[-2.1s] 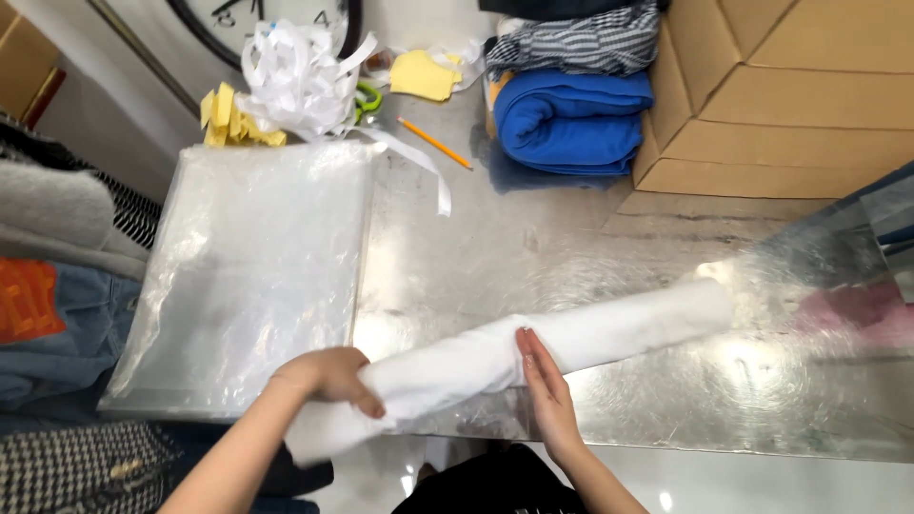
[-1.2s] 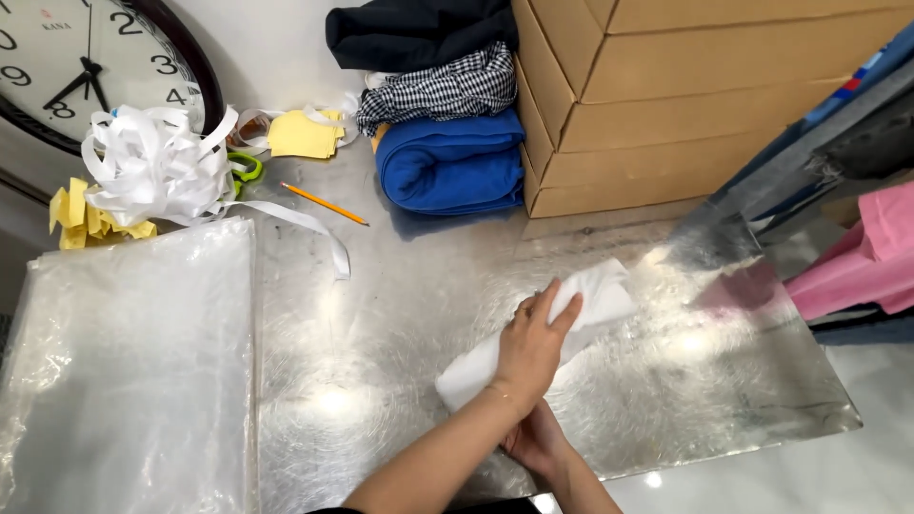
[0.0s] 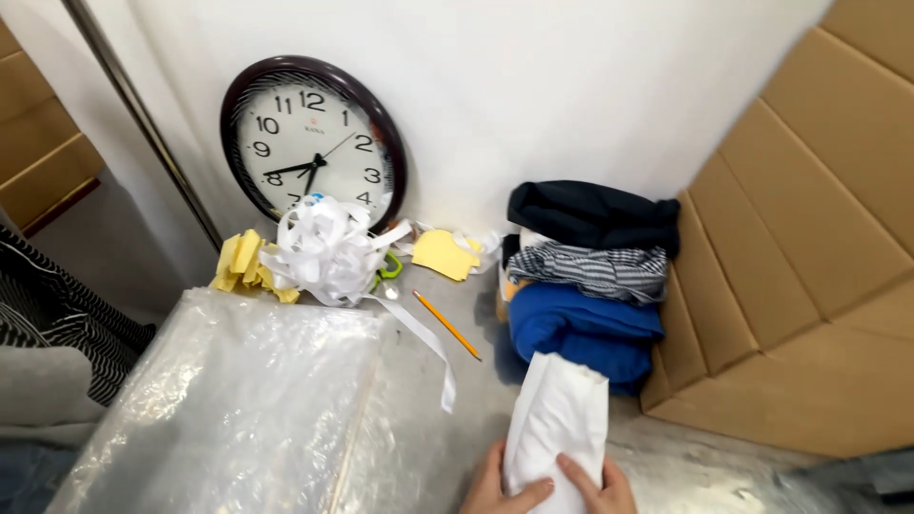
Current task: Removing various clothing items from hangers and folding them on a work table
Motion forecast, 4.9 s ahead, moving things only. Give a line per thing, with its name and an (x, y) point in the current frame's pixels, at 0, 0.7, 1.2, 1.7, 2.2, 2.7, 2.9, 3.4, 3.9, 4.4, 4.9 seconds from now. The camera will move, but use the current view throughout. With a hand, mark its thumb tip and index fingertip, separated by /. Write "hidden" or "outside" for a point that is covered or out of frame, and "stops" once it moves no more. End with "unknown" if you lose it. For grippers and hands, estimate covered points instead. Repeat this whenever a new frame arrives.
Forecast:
white garment: (557, 435) (438, 346) (460, 324) (615, 257) (599, 265) (584, 261) stops
left hand: (550, 484)/(517, 442) (425, 331)/(428, 329) (443, 331)/(441, 322) (465, 372)/(467, 366) (475, 384)/(477, 380) (471, 379)/(478, 378) (519, 404)/(527, 405) (512, 512)/(517, 499) outside outside outside
right hand: (562, 459)/(569, 455) (435, 358)/(445, 333) (445, 323)/(456, 309) (615, 305)/(607, 244) (584, 298)/(601, 245) (638, 410)/(638, 394) outside/(685, 505) outside outside outside outside

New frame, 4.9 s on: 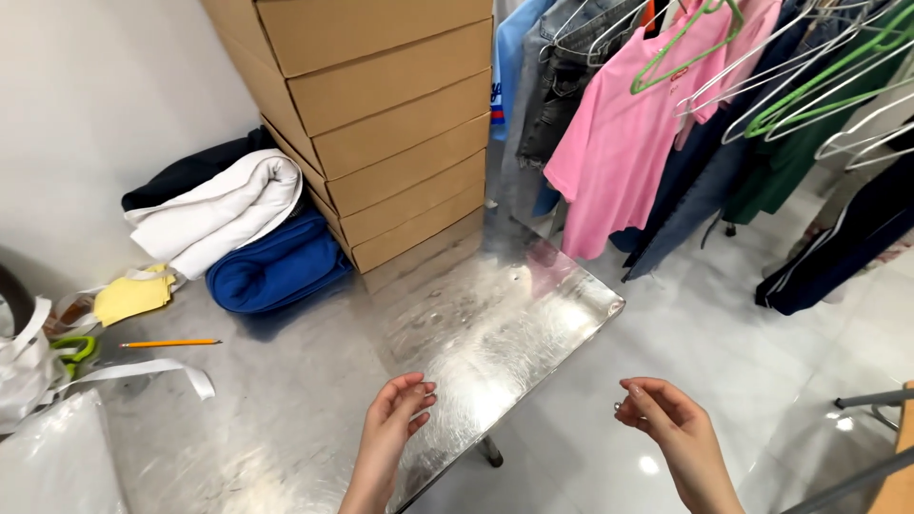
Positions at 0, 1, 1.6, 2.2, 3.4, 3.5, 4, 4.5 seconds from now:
pink printed T-shirt: (621, 136) (621, 136) (612, 143) (615, 204) (572, 205) (566, 209) (569, 267) (514, 474)
silver wire hanger: hidden outside (679, 4) (641, 71) (664, 22) (654, 38) (675, 12) hidden
left hand: (421, 388)/(423, 379) (598, 95)/(599, 81) (642, 54)/(637, 55) (615, 237)/(611, 230) (579, 145)/(556, 161) (578, 151)/(553, 163) (566, 248)/(567, 245) (479, 482)/(484, 492)
right hand: (637, 389)/(621, 387) (645, 23)/(658, 17) (664, 12)/(659, 17) (633, 84)/(633, 86) outside (669, 2)/(657, 20) (587, 160)/(579, 155) (527, 437)/(495, 398)

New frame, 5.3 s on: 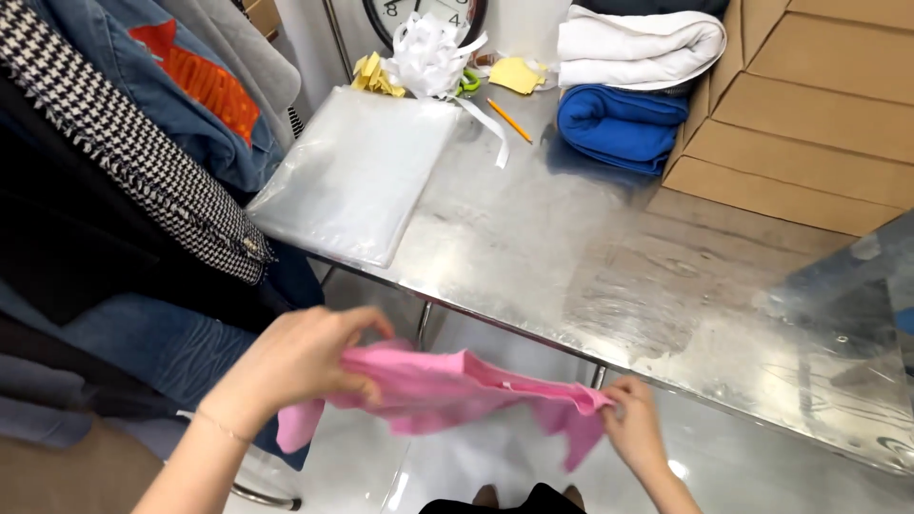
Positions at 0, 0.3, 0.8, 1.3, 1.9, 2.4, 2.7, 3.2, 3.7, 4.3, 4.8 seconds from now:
pink printed T-shirt: (450, 393) (516, 386) (630, 254) (598, 259) (603, 246) (596, 274) (595, 270) (590, 274) stops
left hand: (370, 404)/(383, 343) (363, 330)/(378, 312) (492, 118)/(496, 117) (520, 163)/(506, 175) (471, 210)/(463, 207) (471, 311)/(459, 316) (460, 322)/(457, 324) (458, 330)/(458, 332) (428, 301)/(421, 309) (430, 311)/(425, 314) (640, 291)/(639, 294)
right hand: (600, 402)/(594, 395) (725, 405)/(704, 383) (875, 192)/(869, 190) (708, 218)/(716, 226) (762, 252)/(767, 250) (708, 376)/(705, 401) (705, 406)/(709, 424) (685, 409)/(680, 413) (713, 416)/(716, 423) (729, 393)/(733, 407) (685, 434)/(699, 428)

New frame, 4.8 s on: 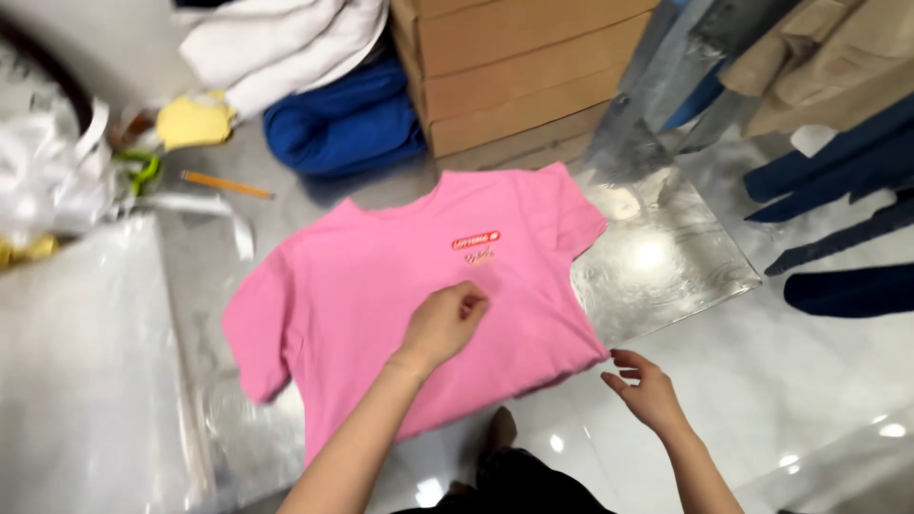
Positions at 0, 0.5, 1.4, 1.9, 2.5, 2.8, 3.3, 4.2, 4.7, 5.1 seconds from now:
pink printed T-shirt: (421, 307) (410, 297) (450, 297) (450, 297) (447, 303) (432, 305) (463, 300) (468, 313) (442, 305) (442, 305)
left hand: (485, 307)/(486, 306) (570, 272)/(555, 265) (397, 313)/(385, 279) (305, 382)/(288, 366) (253, 330)/(253, 335) (226, 334)/(235, 332) (392, 321)/(390, 303) (354, 281)/(329, 261) (431, 290)/(422, 269) (304, 289)/(282, 293)
right hand: (605, 376)/(610, 355) (593, 373)/(596, 367) (529, 313)/(536, 281) (495, 333)/(495, 294) (427, 321)/(427, 289) (428, 321)/(427, 291) (443, 320)/(434, 300) (623, 222)/(635, 226) (494, 317)/(489, 270) (545, 210)/(550, 196)

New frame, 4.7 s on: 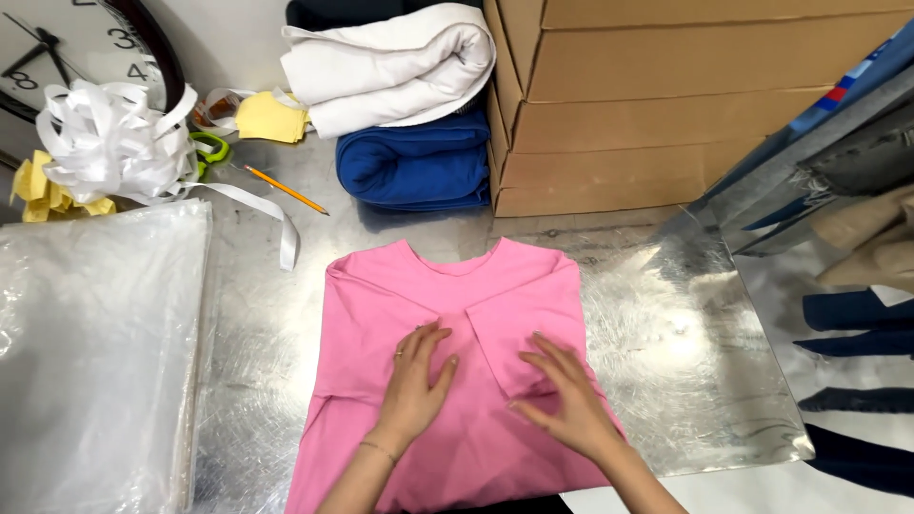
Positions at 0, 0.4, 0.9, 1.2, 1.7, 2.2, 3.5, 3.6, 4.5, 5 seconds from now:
pink printed T-shirt: (457, 374) (457, 374) (454, 321) (455, 341) (450, 354) (453, 391) (448, 418) (447, 423) (445, 431) (435, 431)
left hand: (453, 360)/(449, 334) (328, 311)/(305, 306) (335, 264)/(338, 266) (296, 337)/(325, 329) (336, 328)/(358, 320) (362, 359)/(347, 356) (353, 374)/(349, 342) (347, 364)/(343, 343) (349, 406)/(339, 372) (337, 390)/(326, 359)
right hand: (510, 408)/(517, 356) (588, 300)/(596, 284) (564, 270)/(567, 256) (608, 336)/(583, 329) (555, 312)/(556, 311) (554, 341)/(553, 312) (549, 360)/(549, 339) (547, 366)/(548, 343) (545, 387)/(539, 358) (538, 390)/(540, 344)

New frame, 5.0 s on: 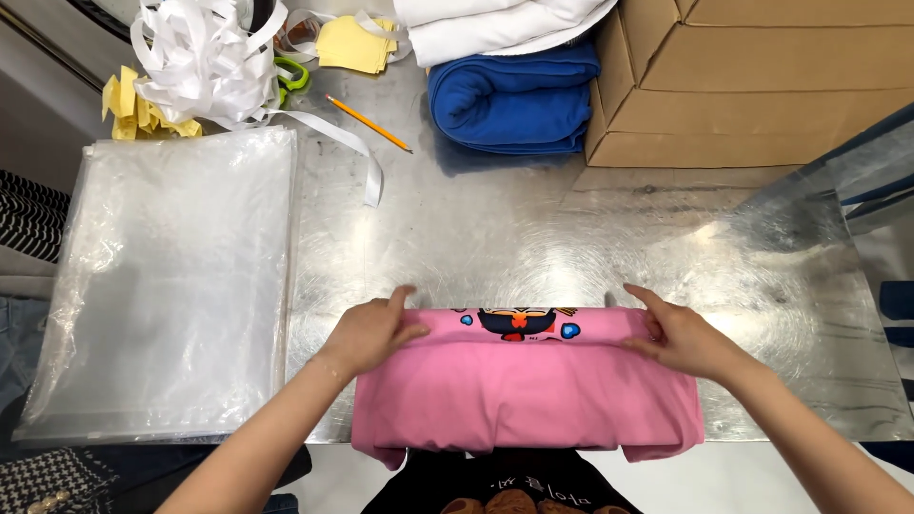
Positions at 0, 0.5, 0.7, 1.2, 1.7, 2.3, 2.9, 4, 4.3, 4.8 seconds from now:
pink printed T-shirt: (526, 374) (526, 368) (528, 374) (529, 367) (525, 352) (528, 337) (531, 344) (524, 346) (521, 349) (528, 363)
left hand: (427, 326)/(411, 296) (413, 329)/(418, 301) (429, 358)/(416, 335) (414, 336)/(409, 308) (399, 304)/(408, 288) (403, 291)/(410, 276) (420, 317)/(418, 290) (442, 361)/(425, 345) (467, 372)/(453, 331) (445, 389)/(434, 340)
right hand: (628, 345)/(629, 300) (623, 320)/(618, 295) (641, 341)/(632, 311) (661, 306)/(643, 285) (635, 304)/(638, 280) (634, 276)/(614, 239) (624, 285)/(605, 261) (631, 350)/(636, 326) (614, 354)/(604, 319) (607, 391)/(618, 351)

